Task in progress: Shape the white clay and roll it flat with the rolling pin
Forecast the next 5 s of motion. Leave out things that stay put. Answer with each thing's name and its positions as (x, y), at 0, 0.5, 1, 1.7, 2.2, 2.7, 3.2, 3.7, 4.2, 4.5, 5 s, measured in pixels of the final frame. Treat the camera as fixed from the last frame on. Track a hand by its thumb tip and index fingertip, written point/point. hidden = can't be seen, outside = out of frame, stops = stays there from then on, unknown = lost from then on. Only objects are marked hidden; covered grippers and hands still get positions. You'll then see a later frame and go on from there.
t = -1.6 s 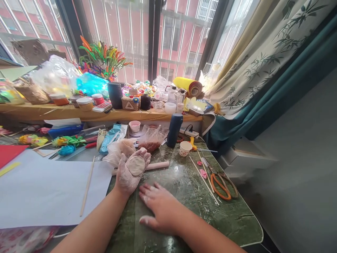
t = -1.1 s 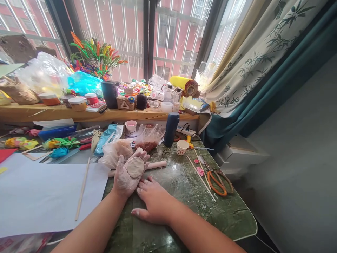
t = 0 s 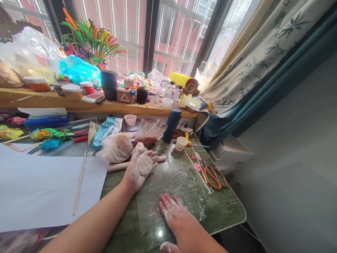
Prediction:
white clay disc: (145, 165) (147, 165) (147, 164) (147, 165) (148, 162) (146, 162) (141, 162) (139, 161) (138, 161) (141, 163) (136, 160)
left hand: (141, 150)/(151, 151) (143, 150)/(154, 152) (142, 149)/(154, 152) (141, 151)/(153, 152) (140, 150)/(154, 151) (137, 150)/(152, 150) (129, 150)/(144, 148) (128, 147)/(142, 144) (128, 149)/(141, 145) (133, 150)/(145, 147) (124, 148)/(139, 142)
right hand: (161, 247)/(159, 202) (160, 207)/(160, 189) (180, 169)/(167, 176) (158, 218)/(161, 179) (163, 198)/(162, 172) (180, 171)/(175, 160) (175, 145)/(180, 147) (174, 144)/(179, 147) (166, 166)/(163, 166) (150, 214)/(142, 196) (137, 216)/(132, 189)

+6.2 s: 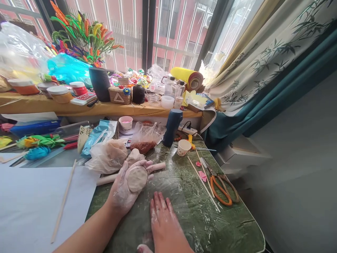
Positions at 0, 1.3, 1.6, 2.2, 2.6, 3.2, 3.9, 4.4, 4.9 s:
white clay disc: (137, 179) (137, 178) (138, 177) (161, 199) (161, 204) (166, 196) (181, 187) (156, 192) (154, 192)
left hand: (130, 160)/(145, 160) (129, 161)/(144, 161) (132, 160)/(147, 161) (158, 198)/(157, 174) (169, 208)/(170, 180) (165, 193)/(164, 187) (136, 163)/(141, 169) (134, 164)/(140, 169) (135, 166)/(139, 171)
right hand: (138, 248)/(149, 201) outside/(124, 234) (173, 226)/(166, 210) (176, 183)/(155, 182) (171, 189)/(149, 188) (170, 193)/(171, 178) (191, 183)/(183, 174) (164, 209)/(159, 187) (148, 220)/(147, 189)

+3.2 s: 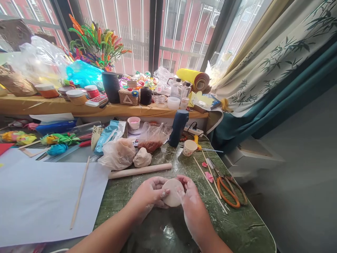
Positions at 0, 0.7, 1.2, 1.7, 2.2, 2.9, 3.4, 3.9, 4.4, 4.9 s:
white clay disc: (173, 193) (188, 185) (163, 189) (161, 189) (161, 190) (173, 194) (164, 190) (164, 189) (164, 192) (161, 193)
left hand: (172, 190)/(170, 185) (144, 161)/(149, 166) (142, 161)/(148, 166) (144, 163)/(147, 169) (147, 165)/(150, 170) (147, 164)/(149, 170) (147, 165)/(149, 169) (151, 166)/(152, 172) (148, 166)/(149, 172) (147, 167)/(149, 173)
right hand: (176, 190)/(177, 176) (197, 181)/(190, 172) (170, 205)/(166, 184) (156, 215)/(154, 186) (160, 203)/(159, 175) (171, 189)/(172, 184) (170, 212)/(167, 199) (167, 204)/(161, 177) (167, 205)/(158, 178) (156, 205)/(155, 182)

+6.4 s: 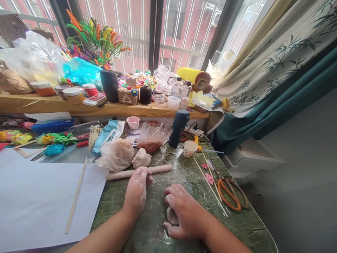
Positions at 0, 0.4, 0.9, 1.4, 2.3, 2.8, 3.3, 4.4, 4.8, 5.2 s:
white clay disc: (173, 215) (184, 221) (173, 188) (195, 169) (163, 195) (165, 194) (165, 197) (174, 190) (171, 191) (170, 191)
left hand: (149, 168)/(150, 175) (149, 168)/(150, 175) (169, 189)/(167, 181) (151, 170)/(152, 171) (164, 213)/(168, 179) (164, 212)/(170, 182) (165, 215)/(169, 188) (165, 195)/(166, 189) (159, 191)/(164, 183) (161, 191)/(166, 186)
right hand: (166, 230)/(166, 210) (188, 228)/(177, 211) (179, 185)/(176, 182) (207, 175)/(201, 162) (181, 198)/(172, 188) (182, 193)/(174, 184) (181, 191)/(174, 185) (181, 195)/(178, 193) (174, 195)/(174, 195) (170, 199)/(169, 192)

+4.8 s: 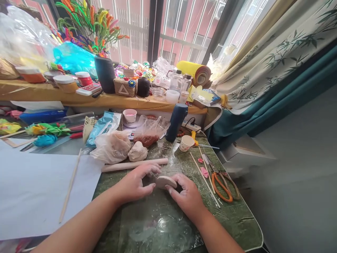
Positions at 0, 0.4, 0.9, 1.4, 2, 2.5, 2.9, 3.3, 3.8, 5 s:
left hand: (154, 183)/(160, 175) (156, 183)/(161, 178) (157, 186)/(162, 180) (156, 182)/(162, 179) (157, 187)/(163, 178) (157, 187)/(161, 182) (157, 184)/(160, 183) (158, 187)/(163, 172) (156, 183)/(160, 181) (157, 185)/(163, 178)

